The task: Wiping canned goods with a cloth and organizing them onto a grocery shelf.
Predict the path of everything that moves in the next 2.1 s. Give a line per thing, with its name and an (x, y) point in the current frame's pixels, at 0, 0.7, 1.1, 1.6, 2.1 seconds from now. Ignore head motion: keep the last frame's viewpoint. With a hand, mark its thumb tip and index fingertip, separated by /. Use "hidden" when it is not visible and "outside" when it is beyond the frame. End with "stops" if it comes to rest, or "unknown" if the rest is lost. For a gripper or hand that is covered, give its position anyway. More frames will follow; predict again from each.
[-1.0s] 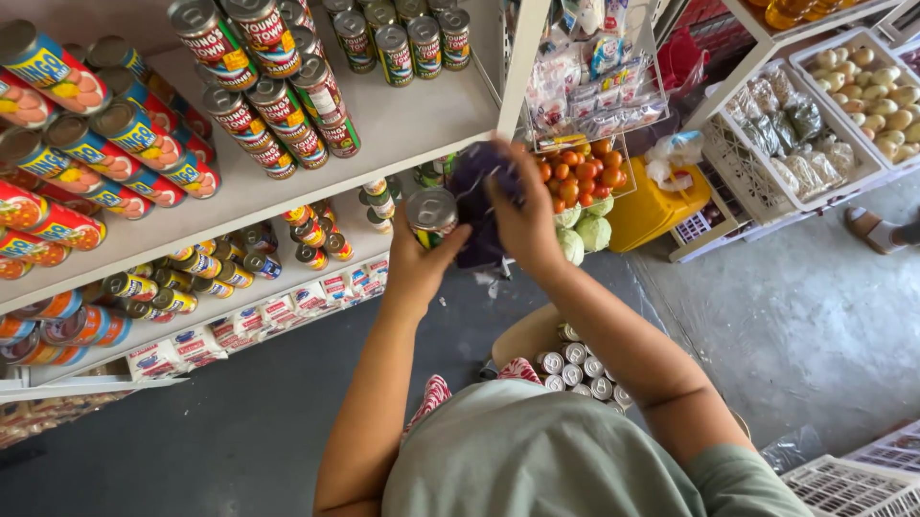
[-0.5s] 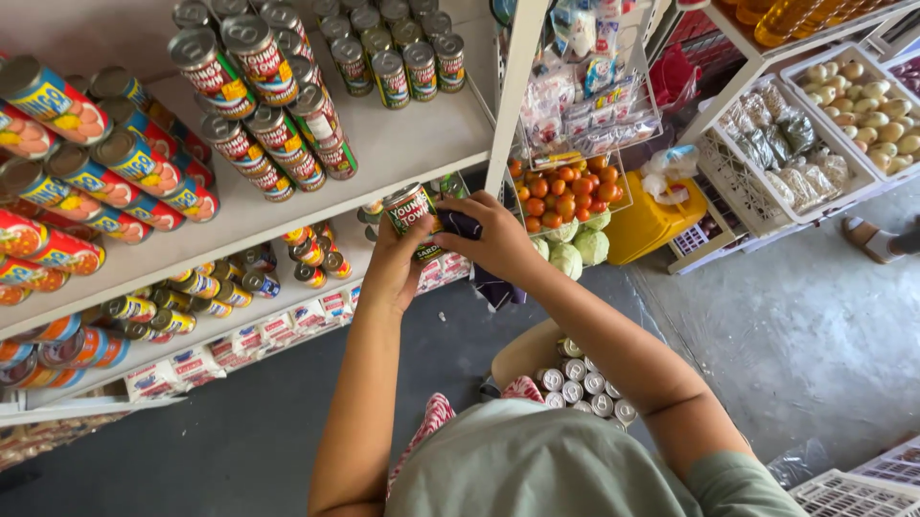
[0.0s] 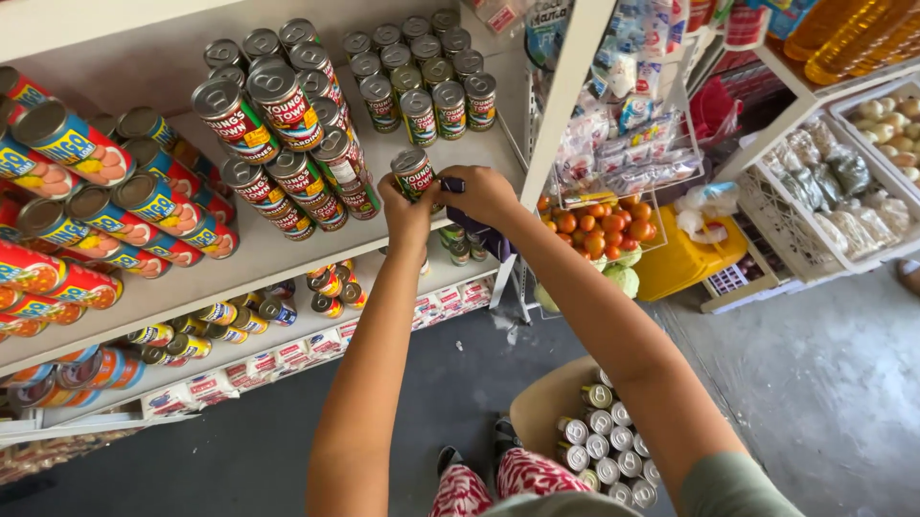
Young's Town sardine can: (415, 177) (395, 129) (379, 120) hidden hidden
dark purple cloth: (480, 227) (441, 194) (436, 190) (533, 313) (548, 481)
left hand: (438, 181)/(398, 172) (415, 143)/(380, 129) (401, 138)/(364, 125) (487, 305)/(492, 284) (531, 419)/(555, 396)
right hand: (437, 194)/(440, 174) (421, 156)/(419, 145) (418, 152)/(411, 137) (525, 281)/(523, 267) (550, 443)/(569, 433)

